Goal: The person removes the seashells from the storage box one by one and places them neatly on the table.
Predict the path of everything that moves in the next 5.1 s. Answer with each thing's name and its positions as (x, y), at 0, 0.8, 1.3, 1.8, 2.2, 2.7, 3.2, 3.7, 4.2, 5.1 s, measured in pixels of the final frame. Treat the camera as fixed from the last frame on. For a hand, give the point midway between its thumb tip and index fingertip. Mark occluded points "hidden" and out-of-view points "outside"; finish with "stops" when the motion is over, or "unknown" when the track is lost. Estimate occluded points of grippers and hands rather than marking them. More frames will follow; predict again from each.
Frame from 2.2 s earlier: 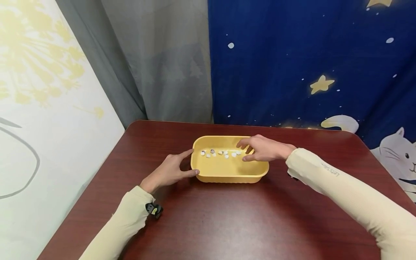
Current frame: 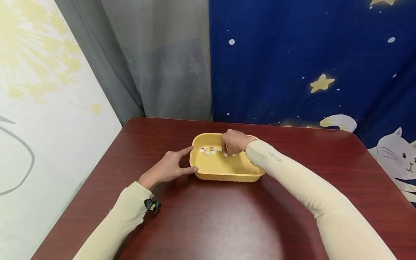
small white seashell: (226, 155) (225, 156) (226, 157) (224, 161) (222, 165) (220, 171) (213, 187) (202, 195) (201, 197) (199, 197)
right hand: (224, 155) (223, 155) (224, 157) (224, 159) (225, 164) (215, 174) (207, 193) (196, 202) (197, 199) (194, 196)

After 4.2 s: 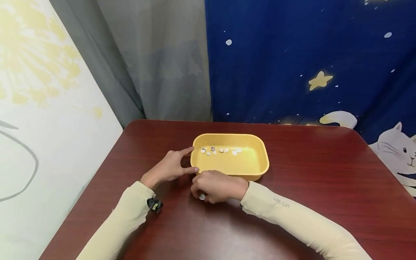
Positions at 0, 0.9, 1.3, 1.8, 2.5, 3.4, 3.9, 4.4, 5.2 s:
right hand: (199, 199) (195, 195) (195, 197) (209, 178) (225, 146) (222, 151) stops

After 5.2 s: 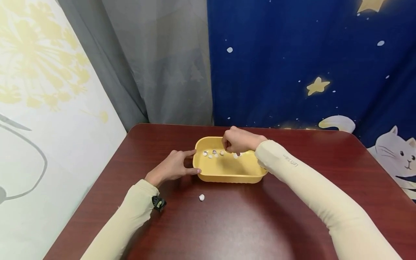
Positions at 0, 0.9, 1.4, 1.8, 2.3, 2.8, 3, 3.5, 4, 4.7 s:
small cream seashell: hidden hidden (220, 182) (217, 190) (213, 198) (209, 198) stops
right hand: (223, 152) (221, 170) (216, 183) (212, 191) (207, 197) (206, 197) (207, 195) (201, 196) (207, 181) (214, 155)

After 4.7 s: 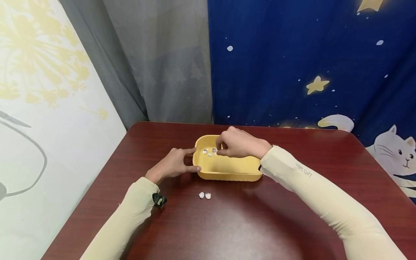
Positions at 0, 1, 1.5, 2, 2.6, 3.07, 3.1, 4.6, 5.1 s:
small white and brown seashell: hidden hidden hidden (221, 151) (221, 152) hidden hidden (224, 180) (219, 191)
right hand: (214, 154) (220, 151) (219, 151) (221, 153) (220, 155) (218, 157) (218, 157) (219, 178) (215, 190)

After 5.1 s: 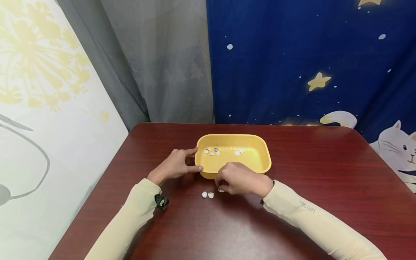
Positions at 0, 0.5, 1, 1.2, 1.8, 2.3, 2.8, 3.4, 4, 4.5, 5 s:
right hand: (217, 189) (212, 195) (212, 195) (212, 195) (219, 181) (230, 151) (231, 144) (235, 150) (233, 152) stops

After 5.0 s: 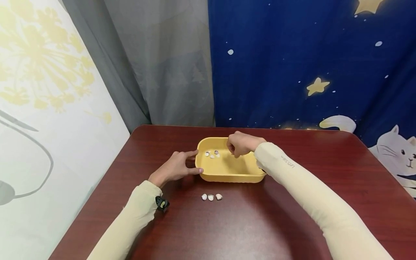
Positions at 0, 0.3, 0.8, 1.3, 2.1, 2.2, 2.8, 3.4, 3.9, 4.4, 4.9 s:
small white seashell: (233, 155) (231, 157) (231, 160) (231, 168) (228, 187) (227, 191) (228, 198) stops
right hand: (234, 156) (230, 158) (228, 160) (226, 168) (225, 187) (225, 189) (229, 196) (231, 194) (230, 193) (226, 189) (227, 159)

